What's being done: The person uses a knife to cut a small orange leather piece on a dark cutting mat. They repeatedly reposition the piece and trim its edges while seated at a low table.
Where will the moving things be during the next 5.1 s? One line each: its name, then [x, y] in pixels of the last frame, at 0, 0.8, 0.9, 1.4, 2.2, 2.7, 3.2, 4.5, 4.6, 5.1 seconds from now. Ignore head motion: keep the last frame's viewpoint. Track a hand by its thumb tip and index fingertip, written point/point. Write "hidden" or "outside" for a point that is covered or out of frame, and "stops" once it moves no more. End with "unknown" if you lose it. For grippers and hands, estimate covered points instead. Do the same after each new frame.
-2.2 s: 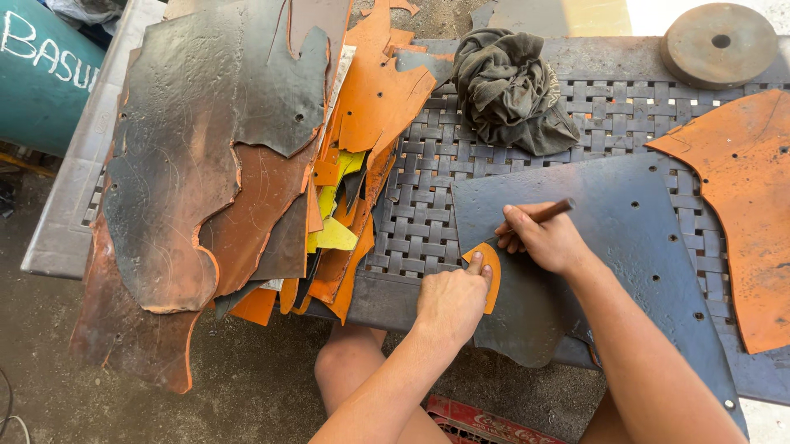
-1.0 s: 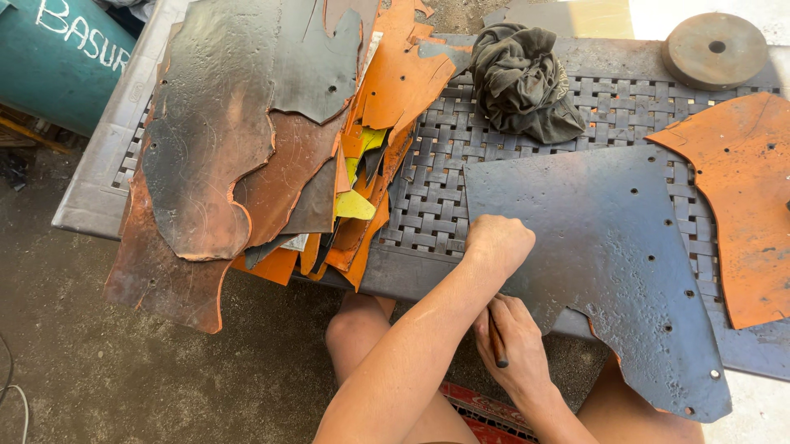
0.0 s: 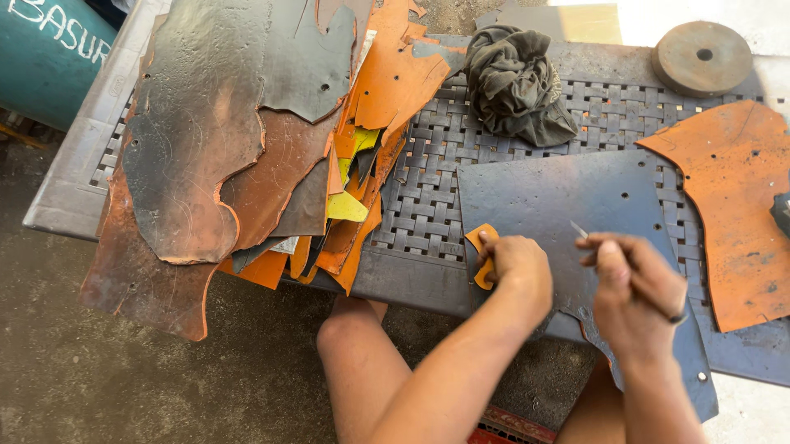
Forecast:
small curved orange leather piece: [483, 253] [484, 269] [484, 265] [489, 269] [486, 257] [486, 255] [509, 304] [526, 255] stops
wooden-handled pointed knife tool: [627, 273] [483, 218] [484, 218] [462, 230] [489, 186] [568, 184] [613, 288] [555, 287] stops
left hand: [507, 278]/[501, 272] [492, 271]/[505, 273] [494, 272]/[507, 274] [498, 274]/[504, 267] [493, 276]/[499, 268] [515, 281]/[511, 276] [472, 315]/[493, 276] [515, 270]/[518, 253] [515, 270]/[518, 253] [492, 266]/[515, 248]
right hand: [603, 246]/[588, 243] [460, 233]/[491, 237] [460, 233]/[489, 237] [445, 230]/[446, 229] [465, 190]/[481, 207] [539, 172]/[547, 192] [595, 270]/[598, 262] [523, 292]/[532, 268] stops

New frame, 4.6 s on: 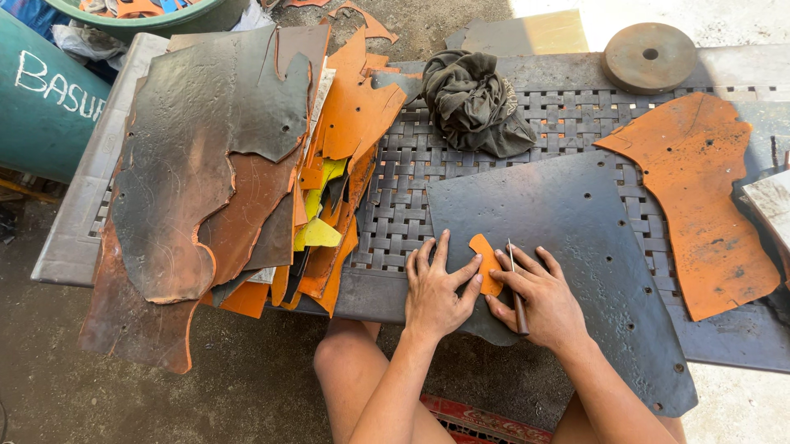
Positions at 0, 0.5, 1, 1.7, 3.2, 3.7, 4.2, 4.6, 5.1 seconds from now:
small curved orange leather piece: [488, 264] [486, 263] [485, 263] [490, 262] [495, 262] [499, 285] [487, 269] [478, 257] [479, 277]
wooden-handled pointed knife tool: [517, 291] [516, 289] [516, 290] [516, 289] [536, 329] [514, 332] [510, 335] [591, 275] [477, 234]
left hand: [479, 278]/[482, 261] [460, 276]/[480, 257] [456, 277]/[479, 258] [488, 281]/[489, 258] [479, 274]/[480, 254] [484, 273]/[486, 267] [493, 271]/[495, 270] [511, 281]/[507, 275] [515, 295]/[509, 290]
right hand: [488, 299]/[496, 274] [488, 297]/[495, 273] [486, 298]/[495, 273] [490, 301]/[496, 274] [516, 305]/[501, 309] [493, 309]/[490, 311] [486, 313]/[493, 318] [555, 254]/[547, 263] [455, 247]/[464, 259]

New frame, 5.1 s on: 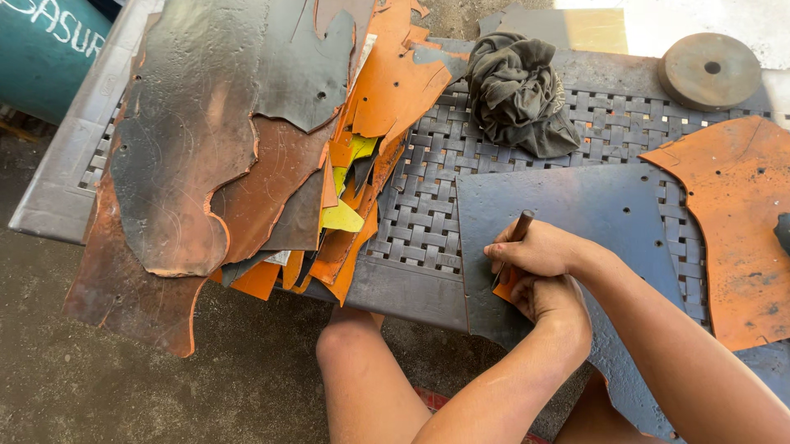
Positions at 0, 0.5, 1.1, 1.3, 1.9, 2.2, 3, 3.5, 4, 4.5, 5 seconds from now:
small curved orange leather piece: [506, 284] [514, 280] [514, 269] [512, 269] [515, 271] [514, 271] [527, 308] [539, 279] [552, 265] [556, 265] [558, 268]
wooden-handled pointed knife tool: [515, 239] [502, 228] [518, 199] [516, 198] [514, 204] [542, 198] [665, 322] [592, 310] [590, 302] stops
left hand: [544, 308]/[537, 302] [541, 308]/[535, 306] [539, 307]/[530, 307] [538, 308]/[528, 307] [541, 307]/[525, 300] [542, 300]/[527, 293] [491, 299]/[513, 268] [534, 303]/[533, 275] [553, 292]/[541, 257] [549, 292]/[547, 263] [545, 292]/[548, 264]
right hand: [489, 250]/[495, 264] [493, 243]/[507, 249] [490, 199]/[506, 222] [488, 200]/[505, 223] [488, 203]/[507, 224] [515, 192]/[526, 216] [647, 291]/[628, 299] [557, 325]/[567, 287] [554, 312]/[567, 287] stops

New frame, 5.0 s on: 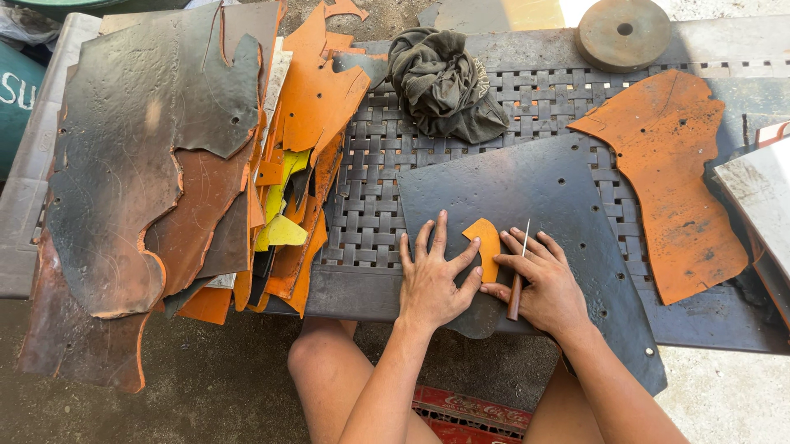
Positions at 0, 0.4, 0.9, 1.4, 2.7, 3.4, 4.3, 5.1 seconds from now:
small curved orange leather piece: [486, 247] [488, 248] [488, 246] [487, 247] [487, 237] [489, 244] [493, 262] [483, 257]
wooden-handled pointed knife tool: [520, 273] [520, 271] [520, 272] [520, 273] [518, 274] [524, 195] [530, 333] [555, 332]
left hand: [479, 271]/[479, 244] [476, 269]/[480, 244] [468, 265]/[481, 244] [469, 265]/[481, 244] [479, 266]/[483, 246] [479, 259]/[476, 235] [478, 265]/[478, 259] [495, 261]/[496, 259]

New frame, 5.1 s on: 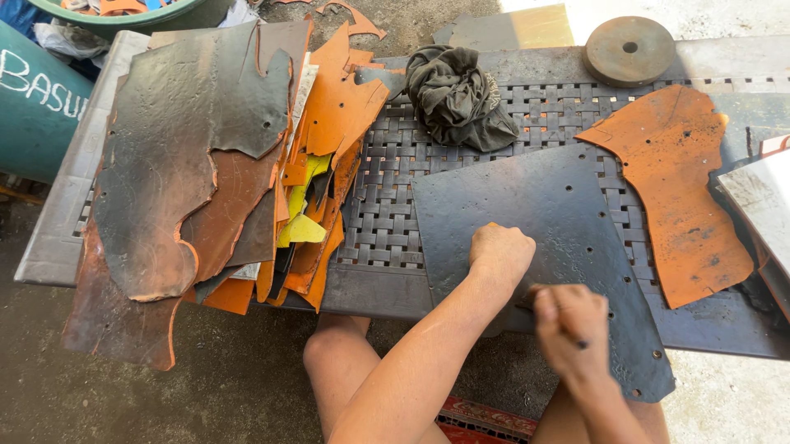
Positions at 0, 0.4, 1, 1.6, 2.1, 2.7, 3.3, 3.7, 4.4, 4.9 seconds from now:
small curved orange leather piece: [492, 259] [488, 257] [487, 269] [490, 254] [488, 254] [486, 247] [474, 270] [481, 279] [526, 253] [525, 246]
wooden-handled pointed knife tool: [562, 327] [510, 207] [484, 224] [480, 197] [491, 192] [541, 184] [614, 301] [616, 300] [560, 279] [558, 276]
left hand: [504, 262]/[505, 260] [526, 282]/[517, 276] [530, 284]/[517, 271] [522, 285]/[512, 275] [512, 286]/[507, 282] [516, 278]/[516, 273] [457, 291]/[459, 256] [456, 273]/[460, 258] [513, 278]/[500, 244] [513, 269]/[515, 237]
right hand: [542, 287]/[538, 299] [484, 203]/[489, 227] [458, 231]/[475, 246] [448, 204]/[468, 218] [466, 188]/[481, 214] [516, 175]/[528, 199] [594, 284]/[596, 279] [596, 282]/[597, 277] [529, 291]/[535, 259] [529, 280]/[534, 256]

